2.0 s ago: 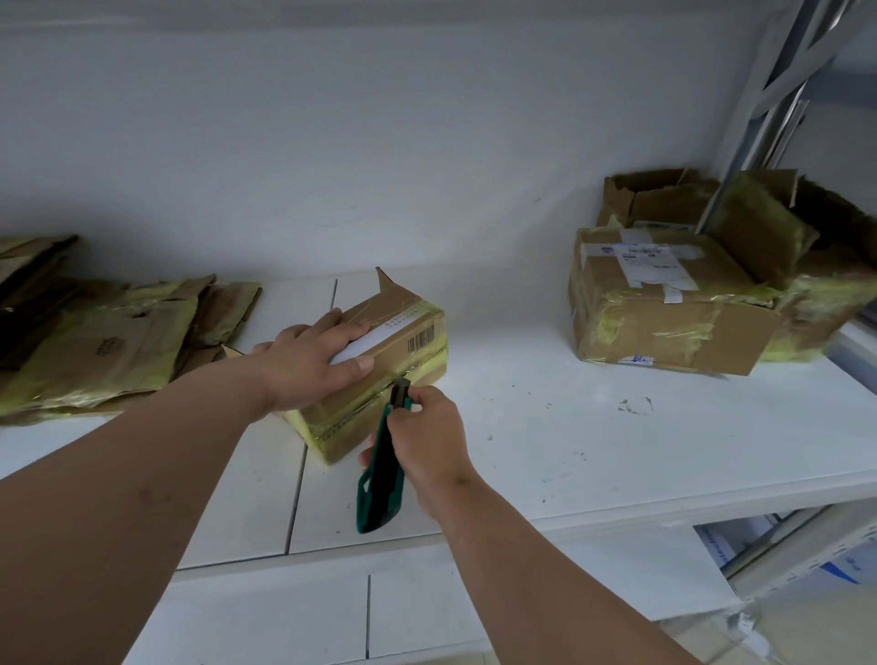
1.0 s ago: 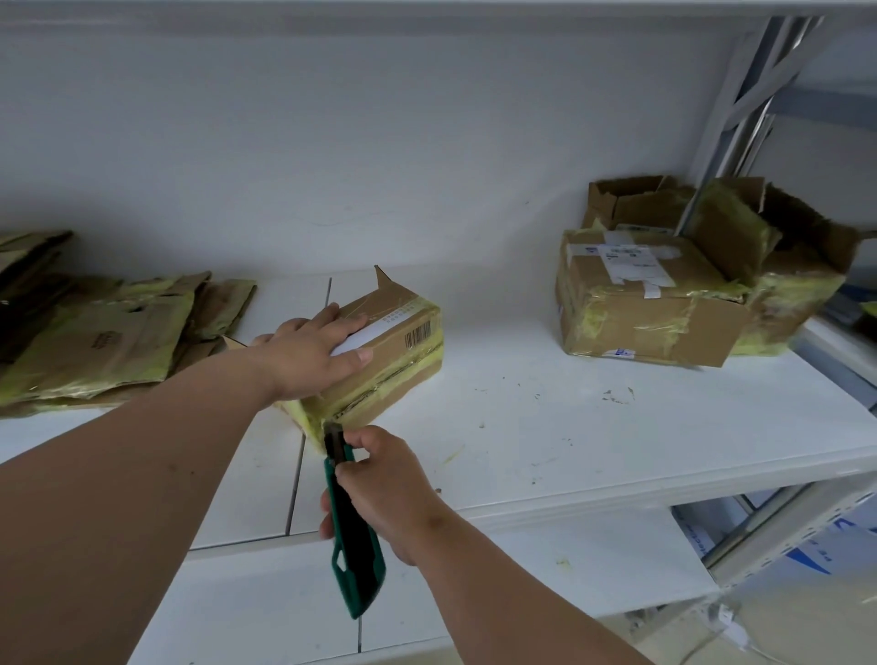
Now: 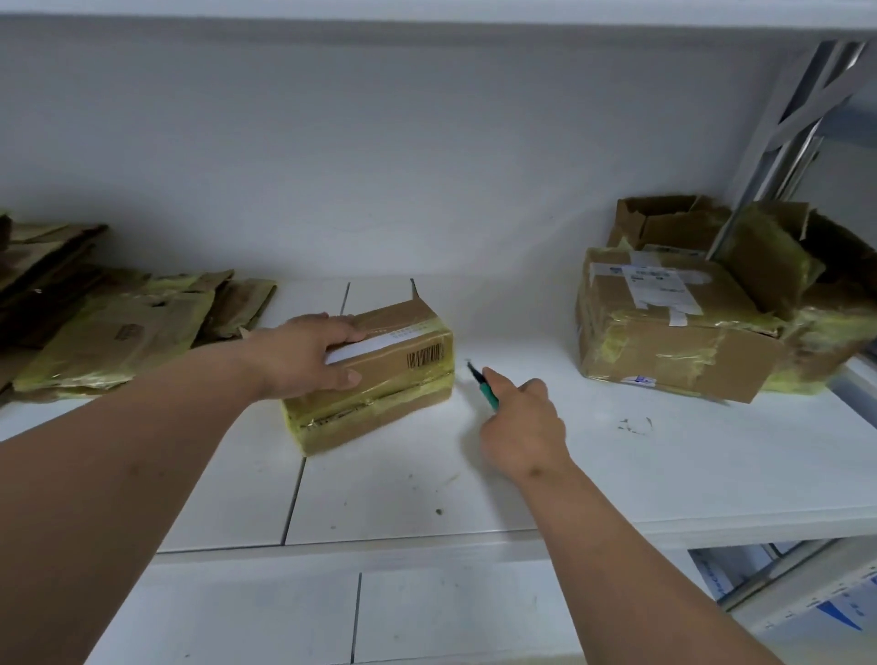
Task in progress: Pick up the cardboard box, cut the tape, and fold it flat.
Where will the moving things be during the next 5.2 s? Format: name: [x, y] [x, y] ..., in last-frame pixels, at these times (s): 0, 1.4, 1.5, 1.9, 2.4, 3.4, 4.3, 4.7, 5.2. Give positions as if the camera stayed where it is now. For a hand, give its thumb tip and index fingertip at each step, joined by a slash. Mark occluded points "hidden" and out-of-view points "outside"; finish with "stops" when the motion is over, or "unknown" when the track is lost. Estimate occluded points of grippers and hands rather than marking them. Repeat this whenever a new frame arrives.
small cardboard box with barcode: [370, 373] [369, 374] [370, 375] [362, 375] [357, 369] [355, 346] [368, 386] [367, 416] [353, 418]
green utility knife: [489, 395] [545, 440] stops
left hand: [361, 375]/[370, 331] [365, 420]/[353, 328] [353, 432]/[347, 336] [336, 362]/[336, 330] [318, 332]/[303, 344] [299, 348]/[254, 299] [332, 411]/[300, 342] [347, 432]/[326, 389] [352, 421]/[333, 383]
right hand: [503, 415]/[489, 363] [448, 408]/[455, 383] [444, 396]/[457, 373] [424, 372]/[446, 358] [385, 375]/[432, 342] [446, 331]/[437, 327] [441, 384]/[428, 382] [447, 413]/[455, 349] [364, 427]/[378, 385]

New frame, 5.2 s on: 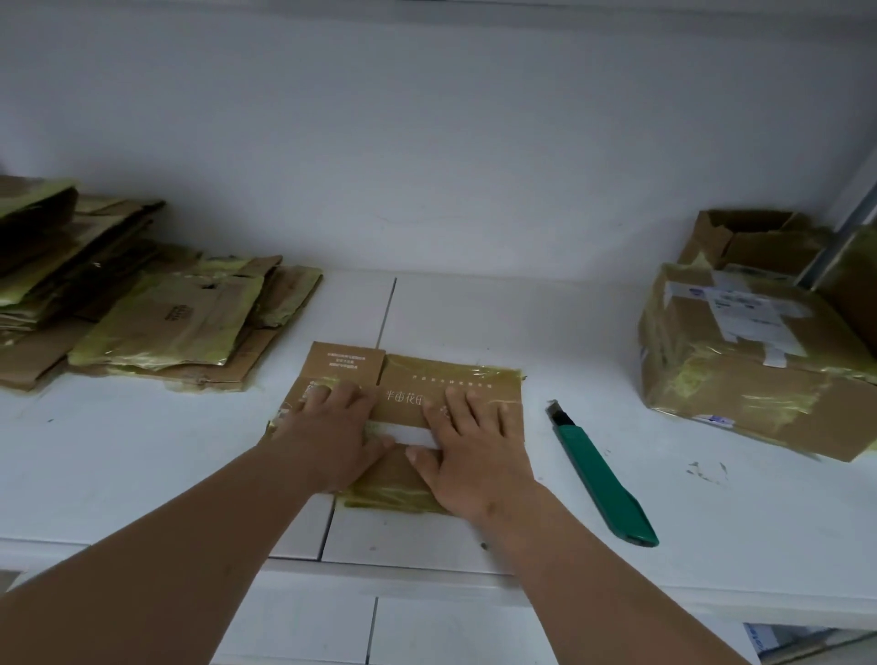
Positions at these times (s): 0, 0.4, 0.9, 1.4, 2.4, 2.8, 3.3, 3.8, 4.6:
small cardboard box with barcode: [397, 428] [400, 432] [398, 436] [387, 470] [362, 446] [285, 356] [231, 308] stops
left hand: [397, 432]/[378, 388] [401, 420]/[371, 368] [384, 424]/[362, 381] [361, 438]/[367, 393] [338, 480]/[298, 408] [149, 458]/[104, 362] [77, 362]/[86, 332] [116, 324]/[120, 283] [211, 335]/[214, 293]
right hand: [410, 441]/[424, 395] [398, 426]/[422, 379] [397, 432]/[427, 386] [411, 479]/[427, 441] [453, 446]/[447, 432] [311, 400]/[312, 379] [233, 365]/[257, 297] [158, 355]/[204, 306] [227, 353]/[269, 319]

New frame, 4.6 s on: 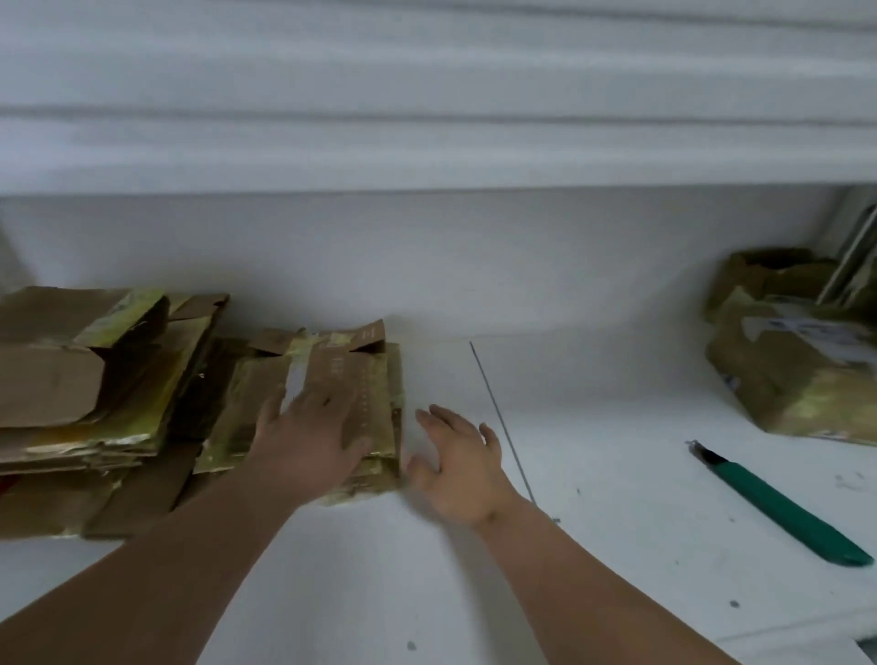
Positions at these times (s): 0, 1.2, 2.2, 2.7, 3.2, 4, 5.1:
small cardboard box with barcode: [312, 395] hidden [281, 394] stops
cardboard box with crossed white tape: [798, 367] [798, 367] outside [838, 379] [728, 380] [714, 390] [789, 438]
left hand: [373, 434]/[353, 387] [702, 405]/[727, 386] [761, 390]/[664, 361] [683, 360]/[635, 360] [601, 366]/[595, 365] [669, 392]/[546, 323] [762, 443]/[654, 392]
right hand: [403, 452]/[414, 406] [876, 452]/[847, 422] [839, 360]/[797, 363] [761, 394]/[721, 370] [751, 411]/[738, 352] [691, 450]/[666, 426] [747, 414]/[724, 420]

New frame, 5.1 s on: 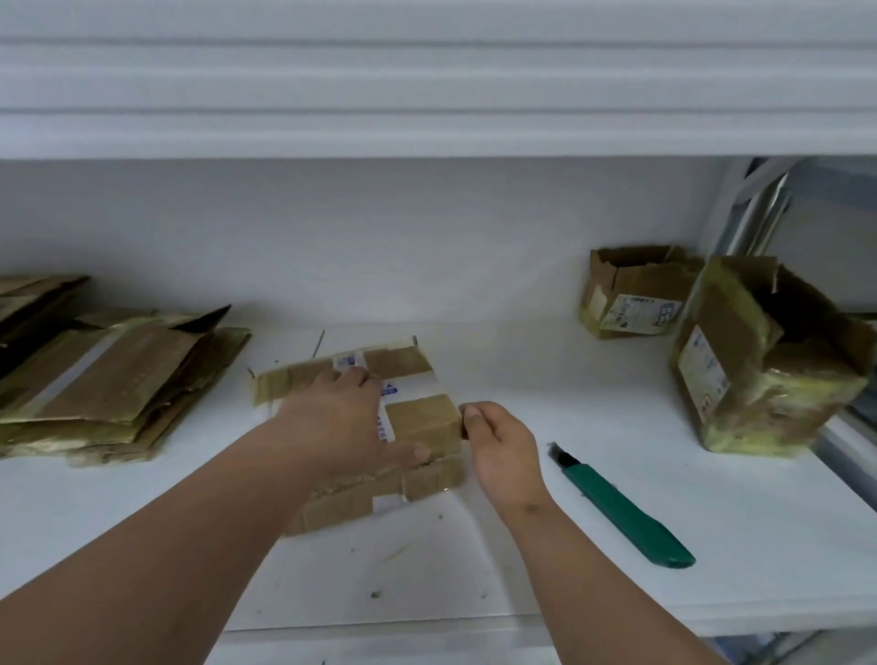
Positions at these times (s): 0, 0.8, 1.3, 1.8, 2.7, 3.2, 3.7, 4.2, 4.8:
green utility knife: [623, 510] [645, 488] [533, 437] [485, 394] [462, 379] [470, 416] [493, 425] [478, 489] [455, 474]
cardboard box with crossed white tape: [367, 432] [371, 420] [363, 419] [355, 421] [349, 422] [353, 423] [355, 420] [351, 413] [346, 410]
left hand: [430, 440]/[384, 384] [413, 391]/[379, 363] [401, 377]/[371, 362] [393, 382]/[362, 372] [390, 382]/[362, 367] [399, 387]/[367, 384] [396, 379]/[357, 387] [376, 421]/[363, 375] [382, 408]/[365, 370]
right hand: [474, 413]/[453, 417] [546, 453]/[526, 448] [485, 410]/[472, 397] [461, 404]/[440, 405] [454, 406]/[442, 401] [467, 445]/[459, 443] [484, 447]/[477, 452] [463, 454]/[458, 435] [453, 435]/[449, 420]

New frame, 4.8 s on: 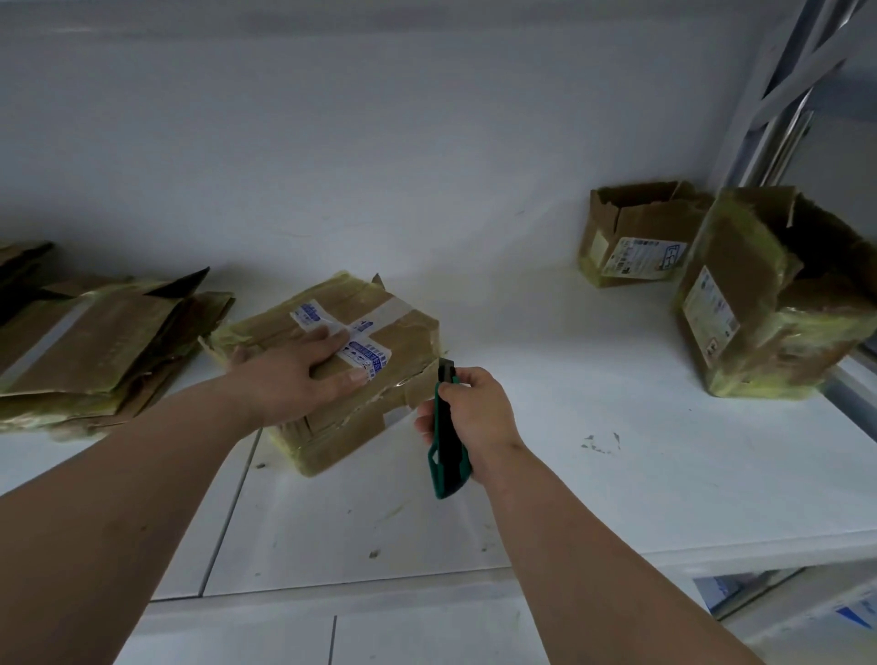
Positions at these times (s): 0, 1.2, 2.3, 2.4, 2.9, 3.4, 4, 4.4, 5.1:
green utility knife: [447, 432] [386, 486] [368, 519] [374, 516] [412, 528] [486, 475] [453, 437] [437, 410] [429, 408]
cardboard box with crossed white tape: [333, 370] [329, 368] [306, 367] [308, 367] [306, 361] [319, 355] [332, 352] stops
left hand: [371, 366]/[352, 328] [325, 391]/[324, 341] [316, 404]/[315, 352] [324, 397]/[318, 350] [366, 375]/[333, 337] [359, 382]/[345, 332] [386, 366]/[363, 328] stops
right hand: [448, 392]/[444, 377] [374, 433]/[368, 424] [347, 464]/[336, 456] [351, 463]/[340, 454] [386, 470]/[372, 455] [496, 426]/[483, 413] [438, 399]/[408, 379] [431, 394]/[401, 367] [443, 435]/[426, 441]

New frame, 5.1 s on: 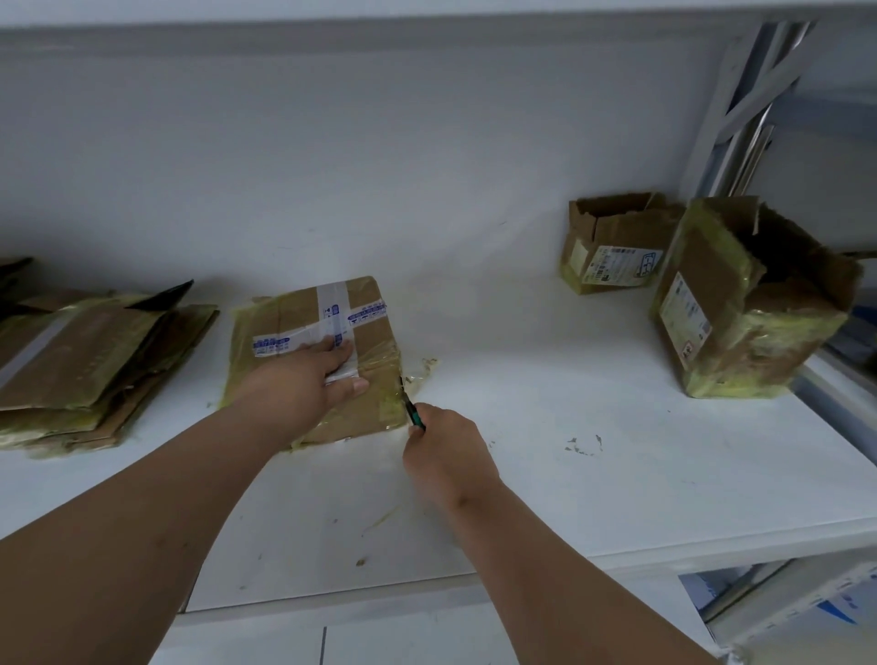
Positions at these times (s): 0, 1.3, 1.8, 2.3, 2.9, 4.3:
green utility knife: [414, 414] [499, 441] stops
cardboard box with crossed white tape: [318, 361] [304, 364] [312, 368] [312, 377] [306, 391] [272, 373]
left hand: [367, 375]/[350, 335] [354, 391]/[337, 344] [316, 403]/[344, 350] [322, 422]/[301, 368] [300, 435]/[268, 373] [244, 401]/[153, 353]
right hand: [429, 441]/[412, 447] [369, 432]/[364, 443] [360, 445]/[354, 444] [414, 407]/[397, 366] [400, 438]/[390, 443] [367, 375]/[359, 341]

